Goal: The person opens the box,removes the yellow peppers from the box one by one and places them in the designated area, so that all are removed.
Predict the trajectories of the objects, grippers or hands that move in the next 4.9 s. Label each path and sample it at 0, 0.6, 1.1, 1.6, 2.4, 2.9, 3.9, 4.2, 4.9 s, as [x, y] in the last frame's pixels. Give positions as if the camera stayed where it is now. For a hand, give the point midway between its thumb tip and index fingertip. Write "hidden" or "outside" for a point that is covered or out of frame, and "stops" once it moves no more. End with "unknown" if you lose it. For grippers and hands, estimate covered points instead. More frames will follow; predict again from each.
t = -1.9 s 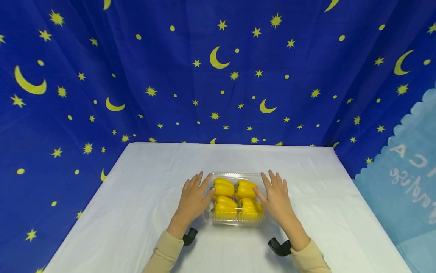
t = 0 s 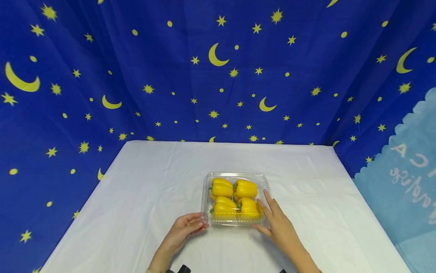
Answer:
clear plastic clamshell box: [235, 199] [235, 198] [236, 199] [236, 197] [235, 196] [236, 195] [237, 190] [236, 186] [237, 183]
left hand: [202, 220] [204, 222] [205, 222] [205, 220] [202, 218] [203, 214] [207, 210] stops
right hand: [254, 214] [252, 214] [252, 214] [254, 212] [252, 206] [255, 198] [267, 166] [265, 160] [267, 151]

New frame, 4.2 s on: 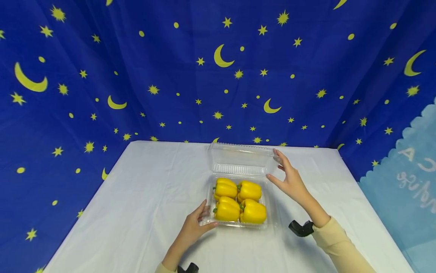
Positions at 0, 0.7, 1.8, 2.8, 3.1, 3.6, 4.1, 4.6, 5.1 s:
right hand: [270, 162] [271, 153] [264, 158] [262, 166] unknown

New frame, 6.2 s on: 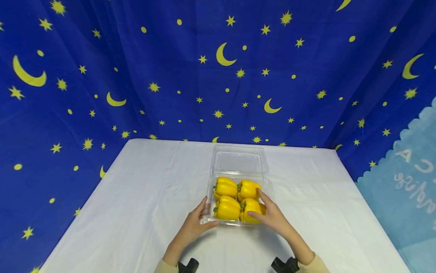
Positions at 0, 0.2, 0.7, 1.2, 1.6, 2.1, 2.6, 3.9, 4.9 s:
yellow bell pepper: [253, 211] [253, 211] [253, 211] [253, 210] [253, 210] [254, 209] [255, 207] [260, 197] [270, 189]
right hand: [251, 200] [250, 200] [252, 202] [247, 208] [246, 208] [251, 206] [252, 203] [257, 194] [269, 186]

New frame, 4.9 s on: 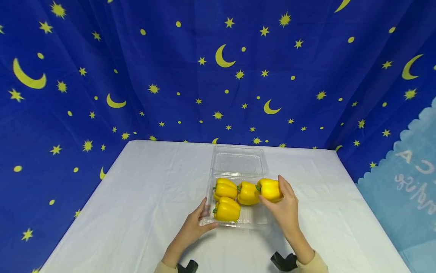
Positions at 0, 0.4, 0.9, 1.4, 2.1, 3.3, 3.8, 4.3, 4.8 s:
yellow bell pepper: [270, 190] [273, 189] [278, 186] [283, 184] [284, 184] [289, 184] [289, 186] [288, 188] [288, 189]
right hand: [268, 187] [272, 186] [276, 183] [281, 182] [283, 181] [287, 181] [288, 183] stops

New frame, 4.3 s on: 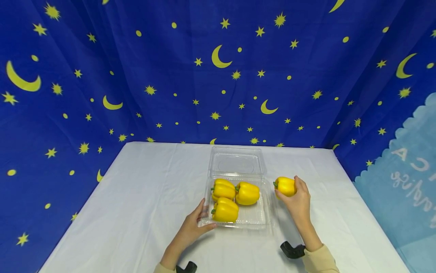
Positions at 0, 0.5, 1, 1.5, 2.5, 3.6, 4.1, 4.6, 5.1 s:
yellow bell pepper: [286, 187] [285, 189] [284, 190] [284, 192] [283, 194] [284, 196] stops

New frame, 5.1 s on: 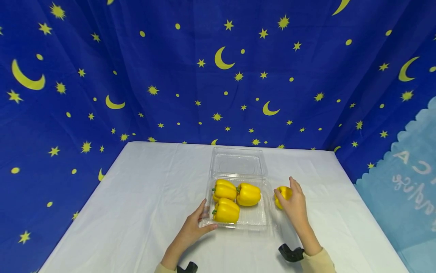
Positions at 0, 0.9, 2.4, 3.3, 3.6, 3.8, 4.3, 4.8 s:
right hand: [282, 185] [275, 185] [264, 183] [258, 185] [255, 186] [253, 187] [251, 189] [249, 189]

